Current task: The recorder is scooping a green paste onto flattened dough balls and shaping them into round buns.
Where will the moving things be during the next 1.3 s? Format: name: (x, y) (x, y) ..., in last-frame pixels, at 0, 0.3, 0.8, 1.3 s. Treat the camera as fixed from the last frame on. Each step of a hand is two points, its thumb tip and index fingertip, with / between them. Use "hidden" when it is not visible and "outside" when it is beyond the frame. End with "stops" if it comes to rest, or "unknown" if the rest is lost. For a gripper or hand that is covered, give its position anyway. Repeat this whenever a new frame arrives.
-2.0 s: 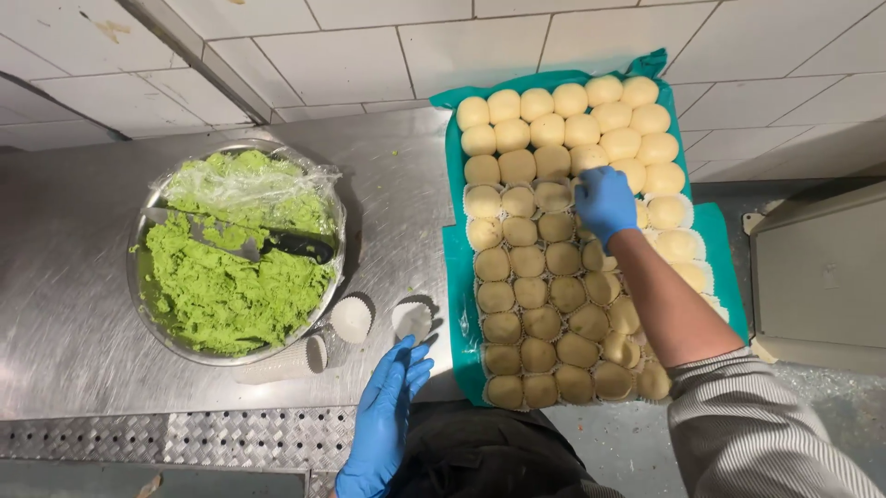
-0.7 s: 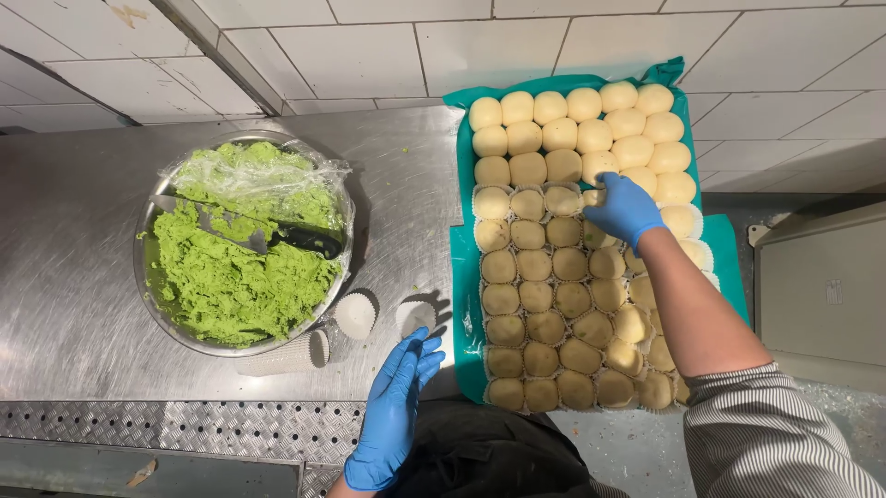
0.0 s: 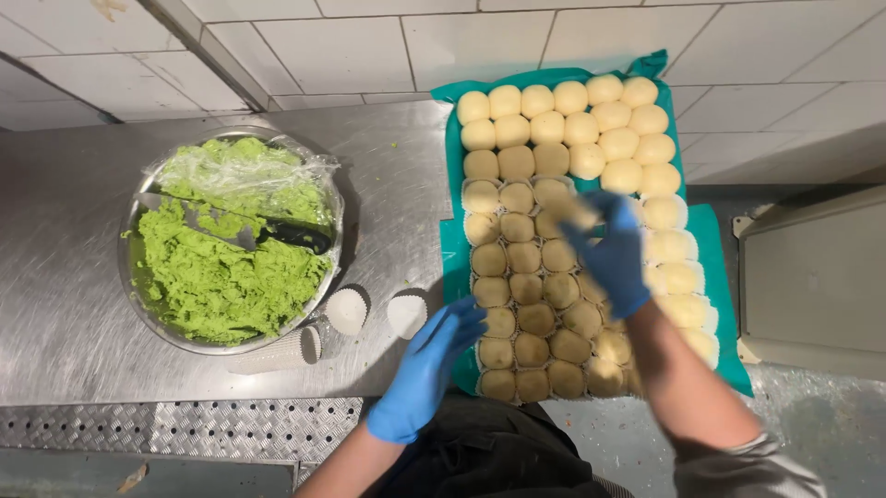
pale dough ball: (565, 210) (452, 303) (425, 351) (426, 345)
left hand: (450, 320)/(470, 302) (436, 308)/(447, 287) (413, 350)/(418, 324) (417, 346)/(421, 321)
right hand: (564, 229)/(584, 207) (526, 254)/(524, 238) (565, 200)/(561, 187) (569, 219)/(558, 197)

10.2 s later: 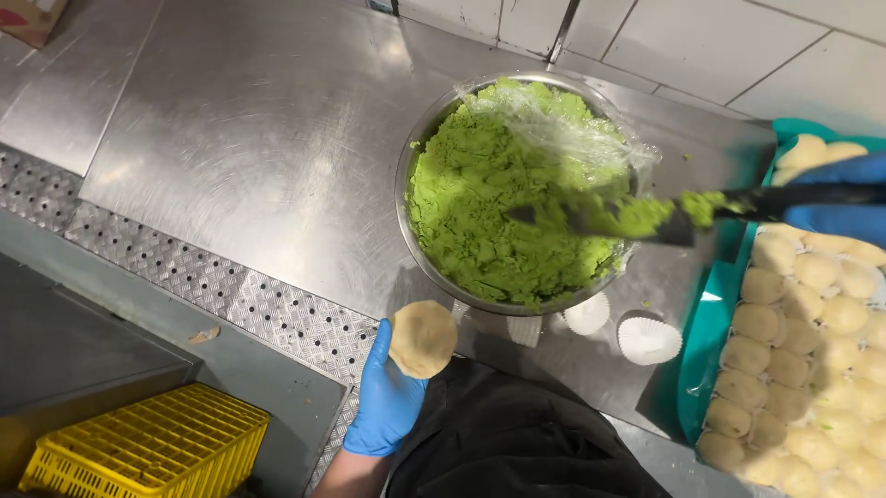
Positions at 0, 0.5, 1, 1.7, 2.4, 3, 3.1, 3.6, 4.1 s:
pale dough ball: (422, 339) (425, 311) (427, 305) (435, 298) (437, 297) stops
black-handled kitchen knife: hidden hidden (658, 176) (556, 158) stops
left hand: (382, 326)/(412, 310) (391, 293)/(425, 286) (393, 288)/(427, 282) (396, 277)/(437, 274) (401, 275)/(438, 272) (405, 274)/(442, 270) stops

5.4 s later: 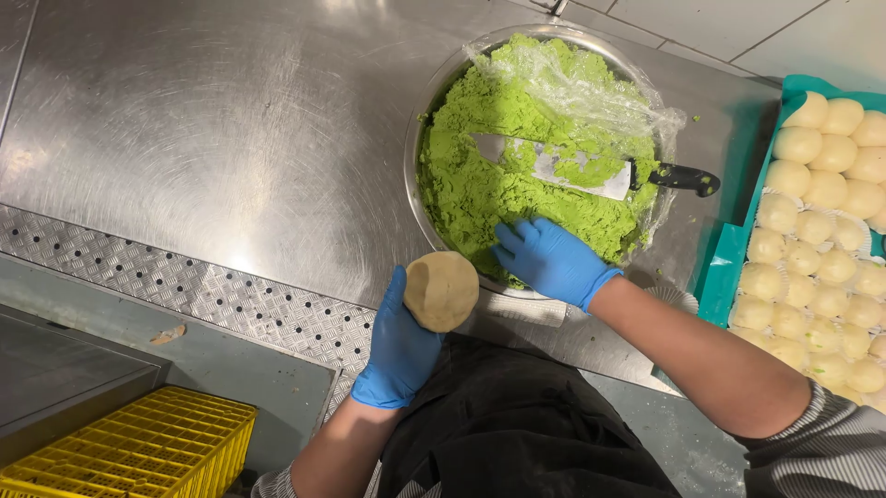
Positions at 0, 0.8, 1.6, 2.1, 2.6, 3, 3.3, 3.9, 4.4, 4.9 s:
pale dough ball: (440, 290) (482, 272) (436, 277) (472, 278) (482, 282) (455, 283) (446, 286) (448, 295) (509, 311) (641, 369)
lump of green paste: hidden (497, 273) (441, 273) (477, 274) (493, 286) (456, 277) (449, 282) (448, 291) (513, 307) (649, 366)
left hand: (396, 270)/(438, 258) (451, 248)/(496, 234) (404, 269)/(426, 250) (430, 257)/(471, 245) (478, 273)/(500, 249) (438, 283)/(455, 261) (437, 287)/(446, 259) (423, 294)/(441, 268) (480, 298)/(508, 274) (655, 380)/(649, 329)
right hand: (519, 265)/(501, 247) (505, 301)/(496, 253) (535, 238)/(544, 207) (529, 267)/(535, 241) (494, 294)/(511, 256) (594, 274)/(613, 274) (613, 273)/(627, 273) (639, 207)/(644, 207) (624, 255)/(609, 222) (695, 395)/(694, 379)

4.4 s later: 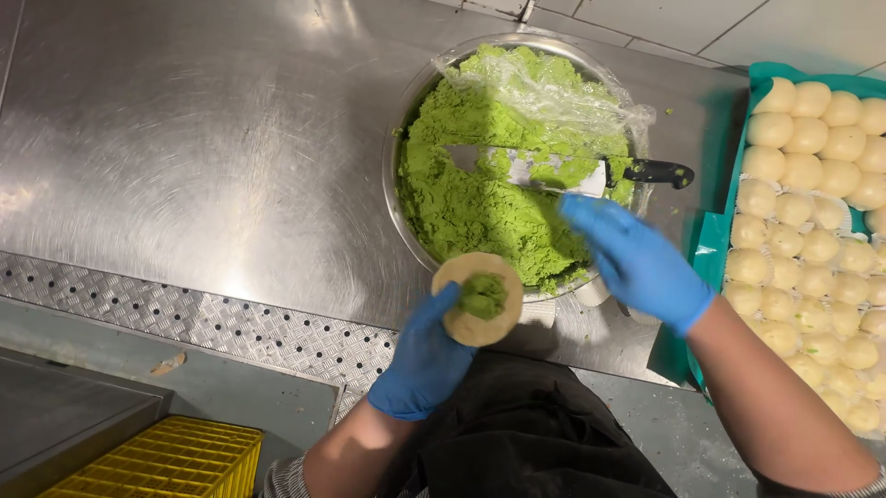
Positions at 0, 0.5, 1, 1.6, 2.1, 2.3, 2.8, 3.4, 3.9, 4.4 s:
pale dough ball: (478, 299) (603, 347) (760, 383) (876, 397) outside outside outside outside outside outside
lump of green paste: (482, 295) (609, 343) (767, 378) (880, 391) outside outside outside outside outside outside
left hand: (448, 287)/(479, 265) (611, 354)/(611, 309) (776, 390)/(770, 354) outside outside outside outside outside outside outside
right hand: (588, 241)/(572, 211) (657, 370)/(654, 354) (812, 411)/(816, 388) outside outside outside/(883, 364) outside outside outside outside

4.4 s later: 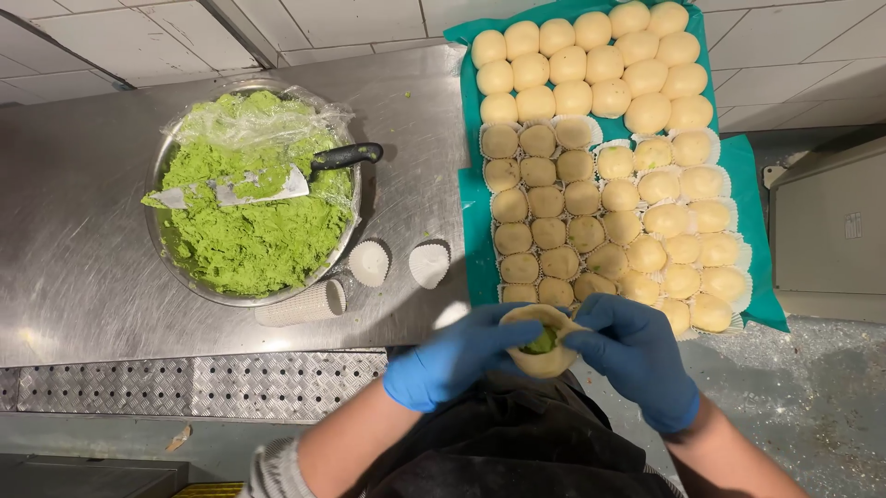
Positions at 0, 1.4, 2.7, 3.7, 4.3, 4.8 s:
pale dough ball: (540, 342) (536, 345) (550, 365) (546, 366) (543, 394) (538, 376)
left hand: (534, 331)/(563, 321) (539, 342)/(559, 308) (549, 357)/(578, 337) (559, 343)/(588, 299) (517, 293)/(594, 305) (504, 285)/(590, 297)
right hand: (568, 344)/(581, 345) (567, 350)/(571, 324) (565, 382)/(566, 362) (554, 385)/(573, 369) (539, 427)/(555, 399) (535, 412)/(562, 393)

